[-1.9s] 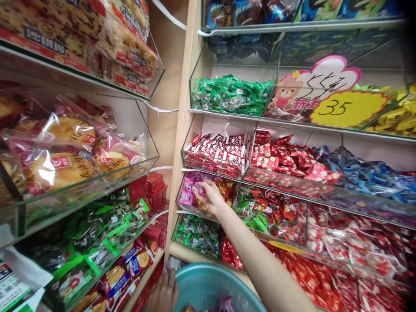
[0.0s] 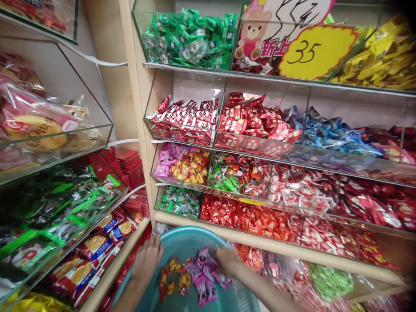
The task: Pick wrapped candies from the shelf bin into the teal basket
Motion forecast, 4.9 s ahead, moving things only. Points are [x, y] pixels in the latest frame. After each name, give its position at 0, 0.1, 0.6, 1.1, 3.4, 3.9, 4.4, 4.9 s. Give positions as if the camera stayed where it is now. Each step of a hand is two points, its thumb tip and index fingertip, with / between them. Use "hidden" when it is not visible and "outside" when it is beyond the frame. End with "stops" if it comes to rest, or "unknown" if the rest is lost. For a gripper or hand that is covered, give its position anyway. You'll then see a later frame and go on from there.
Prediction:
teal plastic basket: [188, 279] [188, 279] [187, 277] [184, 259] [189, 284] stops
small bunch of purple candies: [214, 258] [210, 257] [206, 255] hidden hidden hidden hidden hidden
left hand: [158, 245]/[159, 234] [158, 245]/[159, 235] [157, 245]/[158, 235] [156, 247]/[158, 235] [160, 244]/[161, 234] [191, 284]/[192, 257] [191, 281]/[194, 264] [183, 280]/[186, 266]
right hand: [219, 271]/[216, 267] [217, 261]/[212, 261] [213, 260]/[205, 256] [191, 238]/[183, 227] [216, 262]/[213, 256] [200, 283]/[198, 254] [196, 284]/[191, 259] [195, 291]/[191, 262]

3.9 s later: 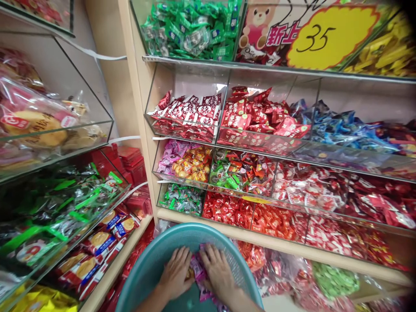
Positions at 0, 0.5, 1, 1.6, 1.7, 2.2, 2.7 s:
left hand: [193, 280]/[194, 254] [193, 277]/[196, 260] [185, 276]/[188, 263] [187, 261]/[192, 250] [187, 261]/[191, 256] [187, 262]/[190, 256] [176, 255]/[179, 247]
right hand: [202, 279]/[200, 251] [198, 280]/[193, 256] [197, 287]/[193, 258] [221, 296]/[216, 290] [221, 297]/[215, 290] [222, 304]/[214, 294] [197, 256]/[193, 245]

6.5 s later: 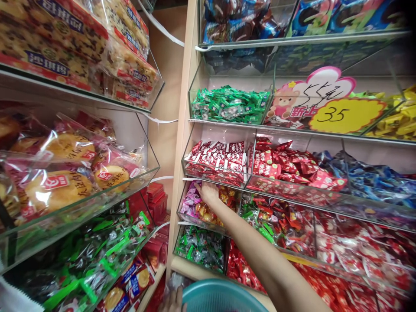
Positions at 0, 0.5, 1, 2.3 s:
teal plastic basket: hidden hidden [222, 311] outside

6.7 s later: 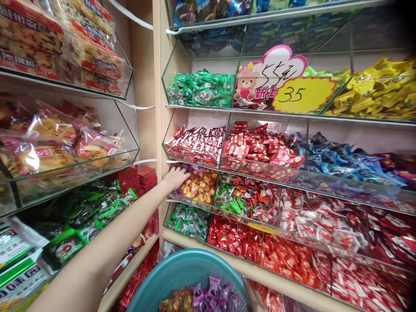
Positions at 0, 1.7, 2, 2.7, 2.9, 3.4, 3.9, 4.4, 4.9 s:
small bunch of purple candies: hidden [183, 169] [183, 169] [179, 180] [182, 236] [203, 268] [206, 277] [206, 283] [201, 271]
left hand: [182, 178]/[191, 175] [183, 179]/[188, 173] [182, 177]/[188, 173] [179, 184]/[183, 176] [186, 234]/[184, 223] [209, 269]/[204, 260] [209, 280]/[206, 267] [209, 284]/[207, 272] [204, 277]/[203, 262]

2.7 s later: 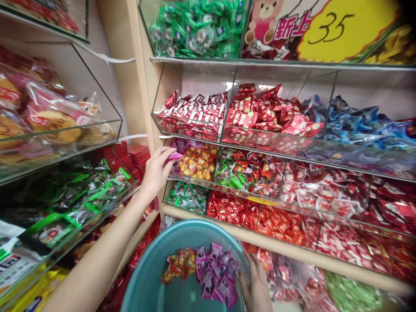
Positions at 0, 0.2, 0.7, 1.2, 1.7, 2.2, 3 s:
small bunch of purple candies: [174, 157] [181, 214] [202, 237] [206, 244] [206, 249] [201, 240] [219, 238]
left hand: [174, 161]/[178, 152] [185, 212]/[182, 201] [208, 239]/[204, 231] [209, 247]/[205, 236] [209, 250]/[206, 240] [204, 245]/[203, 233] [220, 239]/[219, 232]

